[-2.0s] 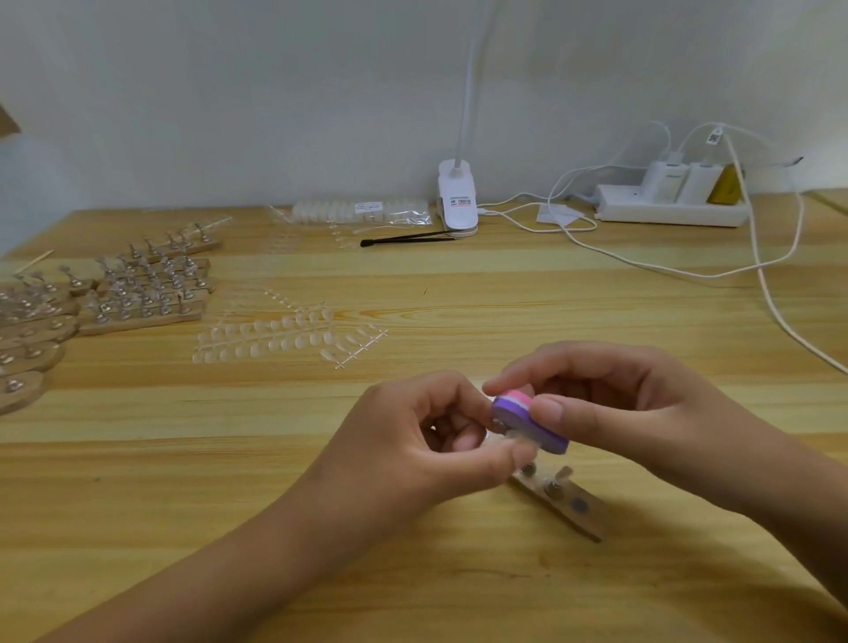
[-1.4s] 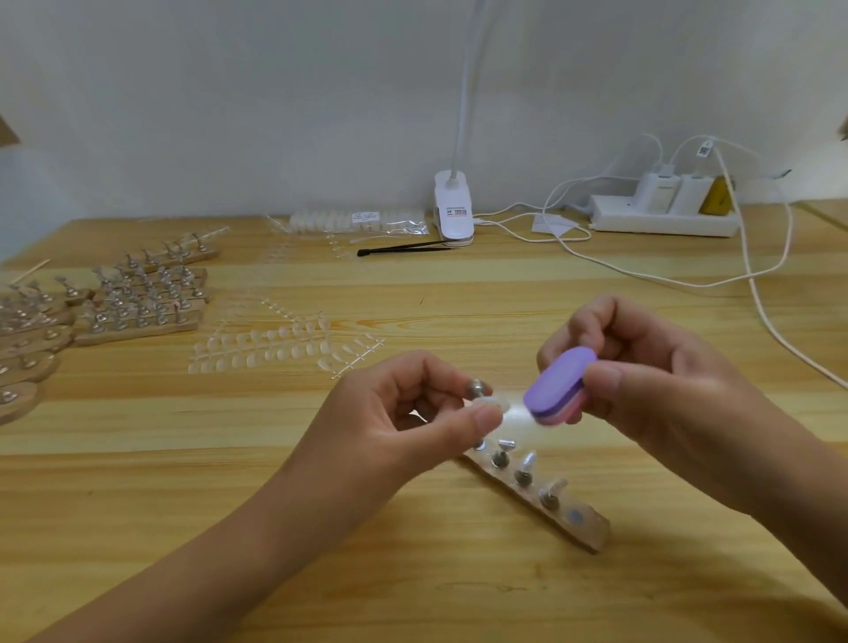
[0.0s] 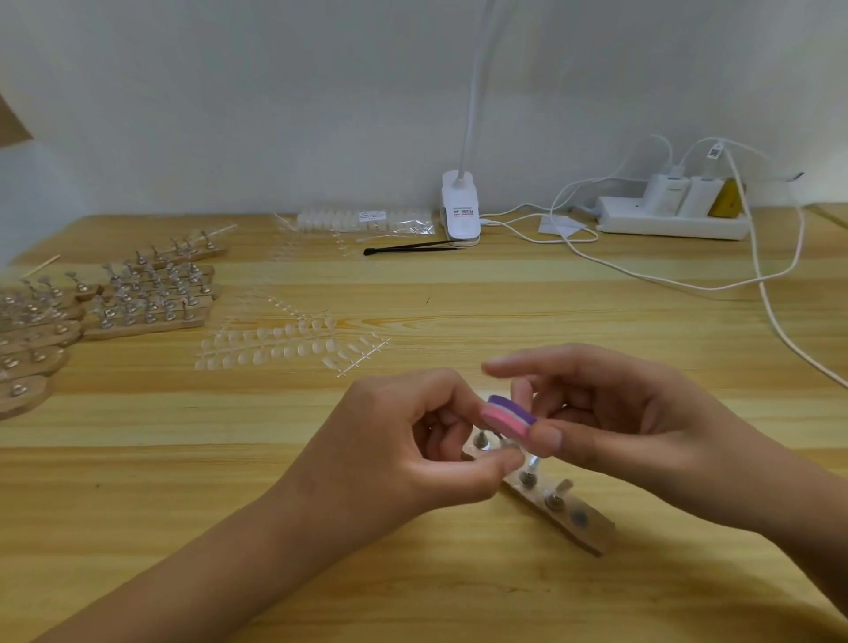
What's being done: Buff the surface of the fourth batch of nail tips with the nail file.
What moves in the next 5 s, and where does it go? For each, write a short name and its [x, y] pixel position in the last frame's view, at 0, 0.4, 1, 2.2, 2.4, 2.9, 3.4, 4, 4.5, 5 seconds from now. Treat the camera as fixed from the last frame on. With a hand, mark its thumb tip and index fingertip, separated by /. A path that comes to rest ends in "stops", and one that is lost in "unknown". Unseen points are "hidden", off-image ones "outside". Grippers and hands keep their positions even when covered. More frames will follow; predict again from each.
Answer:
pink and purple nail buffer: [513, 422] [521, 424] [538, 396] [540, 395] [533, 416] [533, 422] [552, 410] [536, 395] [539, 396] [529, 403]
clear nail tip on a small metal stand: [498, 439] [494, 426] [490, 403] [495, 407] [491, 405] [490, 403] [516, 397] hidden hidden hidden
left hand: [525, 467]/[491, 445] [526, 462]/[499, 439] [513, 428]/[490, 415] [524, 436]/[499, 421] [519, 434]/[499, 422] [514, 429]/[496, 423] [509, 384]/[535, 407] [516, 399]/[546, 428] [519, 399]/[546, 409] [517, 401]/[520, 429]
right hand: [538, 430]/[488, 371] [538, 431]/[507, 391] [544, 413]/[544, 361] [555, 403]/[552, 365] [542, 425]/[545, 379] [536, 426]/[534, 380] [553, 417]/[530, 408] [522, 432]/[512, 398] [512, 431]/[521, 402] [515, 423]/[522, 386]

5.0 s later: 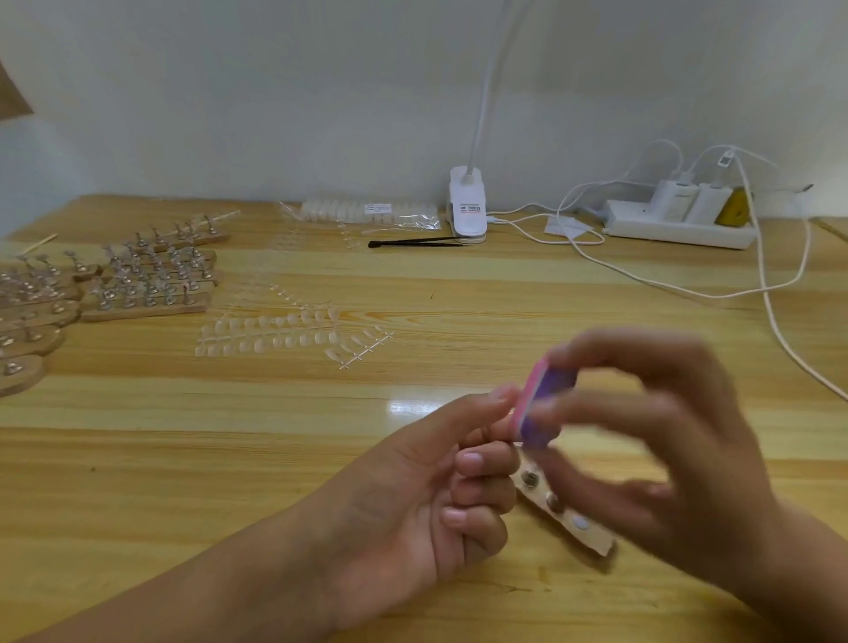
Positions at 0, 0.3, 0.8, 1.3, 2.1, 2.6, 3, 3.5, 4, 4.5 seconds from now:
pink and purple nail buffer: [541, 402] [518, 441] [531, 399] [541, 391] [557, 422] [558, 405] [585, 409] [561, 394] [555, 390] [566, 363]
clear nail tip on a small metal stand: hidden hidden hidden [523, 427] [530, 427] [536, 427] [549, 434] [552, 424] [541, 415] [552, 427]
left hand: [530, 399]/[529, 429] [529, 404]/[539, 435] [526, 408]/[525, 424] [528, 411]/[527, 434] [540, 411]/[553, 447] [537, 408]/[548, 450] [548, 423]/[569, 457] [551, 422]/[569, 451] [544, 408]/[561, 442] [549, 420]/[571, 448]
right hand: [525, 422]/[535, 384] [517, 438]/[522, 405] [524, 427]/[530, 395] [540, 424]/[541, 395] [555, 427]/[534, 390] [578, 407]/[544, 379] [599, 391]/[542, 370] [603, 372]/[531, 359] [590, 392]/[543, 354] [580, 378]/[557, 345]

